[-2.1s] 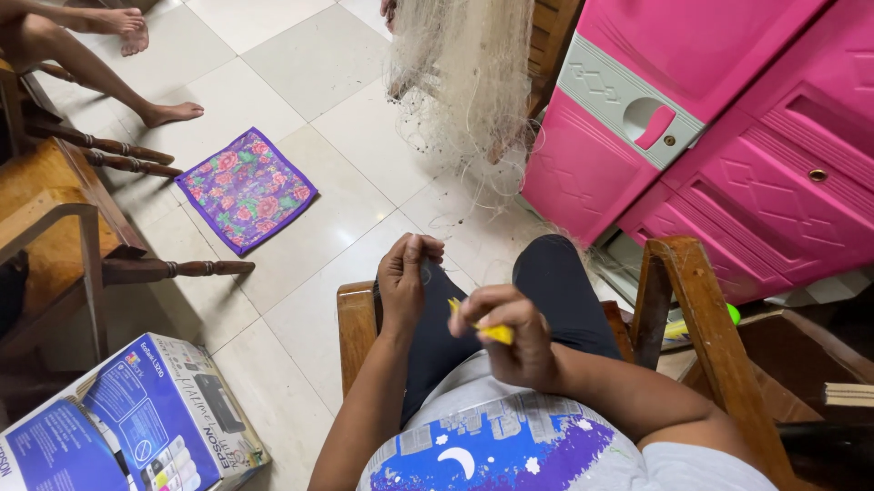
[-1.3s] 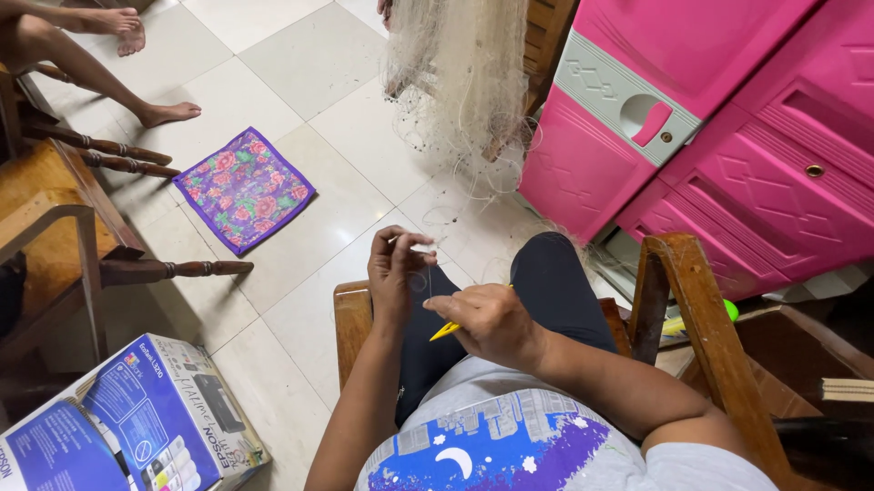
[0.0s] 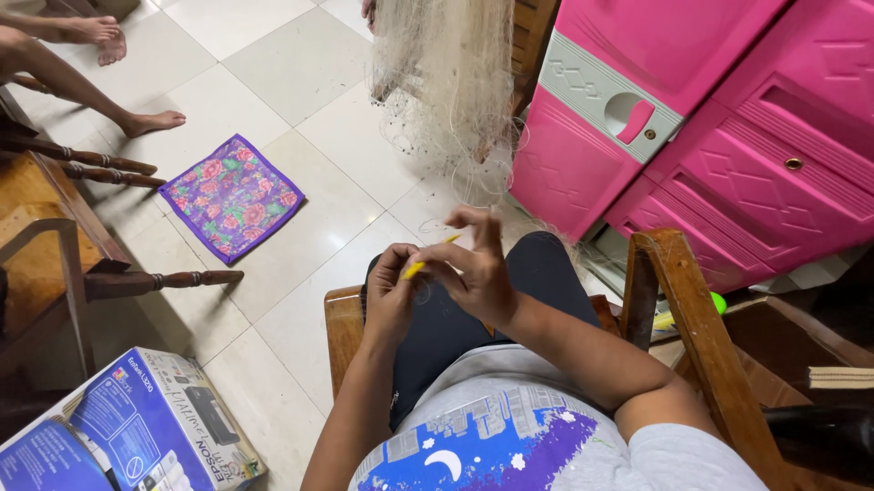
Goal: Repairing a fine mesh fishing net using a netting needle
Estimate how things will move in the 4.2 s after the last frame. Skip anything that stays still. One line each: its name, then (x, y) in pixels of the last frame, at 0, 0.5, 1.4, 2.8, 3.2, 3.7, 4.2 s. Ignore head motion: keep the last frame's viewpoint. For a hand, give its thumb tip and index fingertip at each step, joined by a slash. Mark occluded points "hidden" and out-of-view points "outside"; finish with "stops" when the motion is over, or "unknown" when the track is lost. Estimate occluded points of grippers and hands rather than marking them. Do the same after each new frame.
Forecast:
yellow netting needle: (430, 258) (467, 274) (497, 258) (431, 281) (372, 226) (319, 156) (309, 190)
thin clear nylon net line: (423, 280) (431, 265) (430, 254) (356, 273) (349, 273) (350, 270) (356, 257)
left hand: (417, 254)/(421, 260) (420, 250)/(424, 247) (390, 308)/(403, 241) (278, 245)/(287, 226) (300, 257)/(304, 239) (322, 266)/(323, 272) (285, 257)/(292, 256)
right hand: (425, 261)/(423, 258) (461, 277)/(454, 275) (464, 256)/(449, 259) (408, 273)/(399, 276) (396, 210)/(343, 208) (294, 182)/(314, 189) (317, 207)/(311, 221)

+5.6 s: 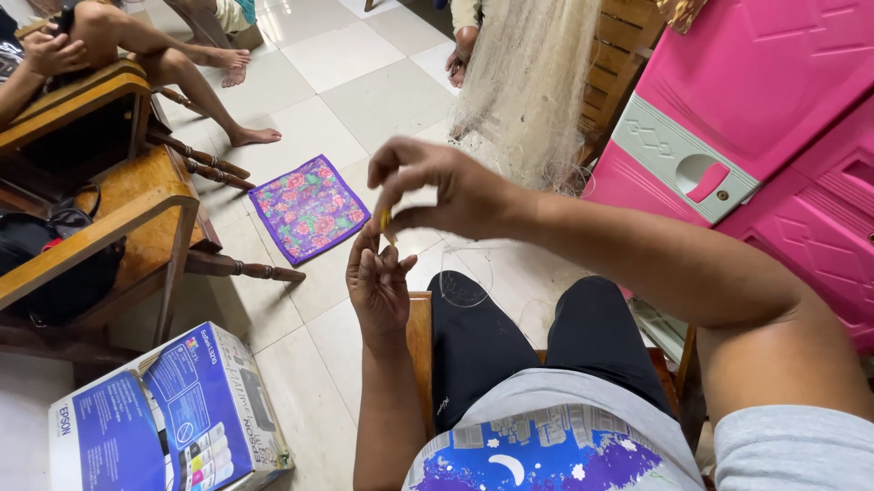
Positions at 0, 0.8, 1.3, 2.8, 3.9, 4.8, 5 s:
yellow netting needle: (386, 221) (451, 44) (428, 49) (458, 59) (426, 56) (428, 61) (440, 100)
thin clear nylon net line: (453, 273) (456, 261) (444, 252) (457, 251) (464, 254) (477, 255) (472, 257)
left hand: (366, 255)/(370, 223) (379, 249)/(378, 230) (386, 247)/(367, 250) (410, 239)/(387, 250) (428, 244)/(402, 254) (433, 239)/(406, 251) (426, 243)/(401, 252)
right hand: (382, 231)/(376, 225) outside/(444, 10) (458, 6)/(439, 21) (463, 35)/(457, 47) (574, 173)/(567, 175) (438, 82)/(420, 75) (425, 85)/(405, 80)

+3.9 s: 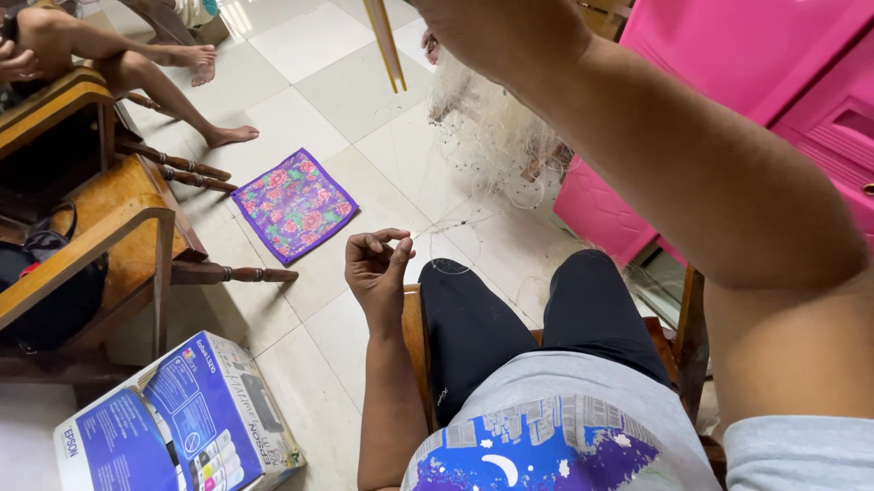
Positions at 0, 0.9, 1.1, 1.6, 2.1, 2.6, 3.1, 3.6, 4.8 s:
yellow netting needle: (382, 38) (372, 47) (394, 88) (438, 239) (443, 238) (449, 261) (516, 330) (500, 356) (505, 345)
thin clear nylon net line: (445, 245) (455, 248) (451, 250) (447, 265) (449, 265) (445, 254) (457, 267) (445, 288) (461, 290)
left hand: (407, 238)/(381, 251) (412, 233)/(386, 248) (406, 237)/(380, 249) (406, 238)/(379, 250) (421, 238)/(392, 250) (424, 240)/(396, 254) (423, 238)/(393, 252) (429, 242)/(403, 251) (457, 255)/(425, 257)
right hand: (552, 151)/(545, 153) (387, 68)/(365, 63) (375, 73)/(351, 70) (434, 244)/(428, 234) (435, 235)/(440, 224) (448, 265)/(450, 264) (481, 321)/(482, 283) (472, 360)/(456, 352) (481, 330)/(462, 327)

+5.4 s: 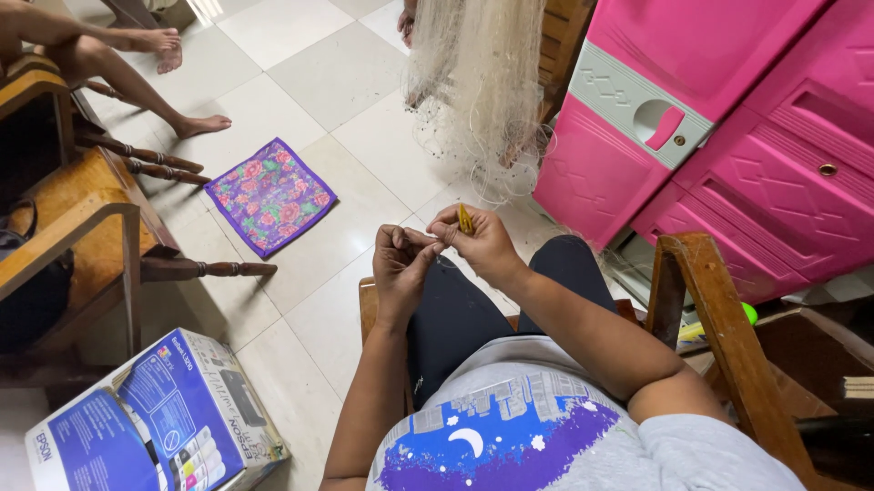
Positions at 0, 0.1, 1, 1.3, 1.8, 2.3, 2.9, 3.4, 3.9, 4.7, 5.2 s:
yellow netting needle: (464, 221) (463, 222) (481, 243) (494, 299) (504, 263) (442, 339) (468, 273) (453, 259) (458, 258) (457, 245) (456, 236)
left hand: (440, 243)/(402, 243) (438, 244)/(401, 242) (422, 238)/(387, 243) (411, 229)/(378, 238) (414, 225)/(389, 232) (435, 246)/(403, 252) (419, 256)/(402, 254) (443, 258)/(418, 258) (395, 238)/(421, 255) (449, 237)/(442, 253) (434, 232)/(439, 246)
right hand: (434, 222)/(433, 221) (430, 225)/(429, 224) (459, 234)/(450, 212) (472, 304)/(461, 306) (473, 256)/(456, 262) (411, 347)/(386, 313) (462, 251)/(447, 269) (461, 246)/(461, 251) (462, 249)/(466, 244) (452, 242)/(453, 243) (459, 224)/(461, 222)

